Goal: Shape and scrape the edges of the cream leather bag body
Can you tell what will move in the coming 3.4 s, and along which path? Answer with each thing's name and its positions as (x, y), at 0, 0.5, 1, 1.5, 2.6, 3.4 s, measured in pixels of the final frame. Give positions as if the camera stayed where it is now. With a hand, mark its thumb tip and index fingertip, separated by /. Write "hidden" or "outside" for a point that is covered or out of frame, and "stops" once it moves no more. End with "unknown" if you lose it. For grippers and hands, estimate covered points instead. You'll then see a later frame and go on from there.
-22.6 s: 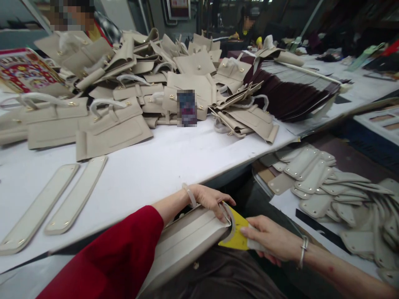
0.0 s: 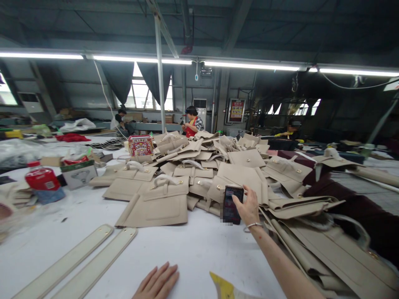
right hand: (236, 195)/(243, 186) (233, 192)/(239, 187) (235, 194)/(242, 186) (240, 212)/(247, 204) (233, 217)/(237, 214) (227, 211)/(237, 214)

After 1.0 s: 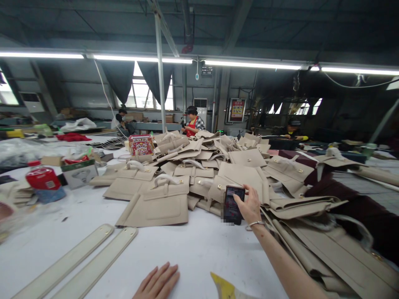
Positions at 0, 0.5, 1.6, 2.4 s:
right hand: (236, 194)/(243, 186) (241, 212)/(248, 204) (233, 217)/(238, 214) (228, 211)/(238, 214)

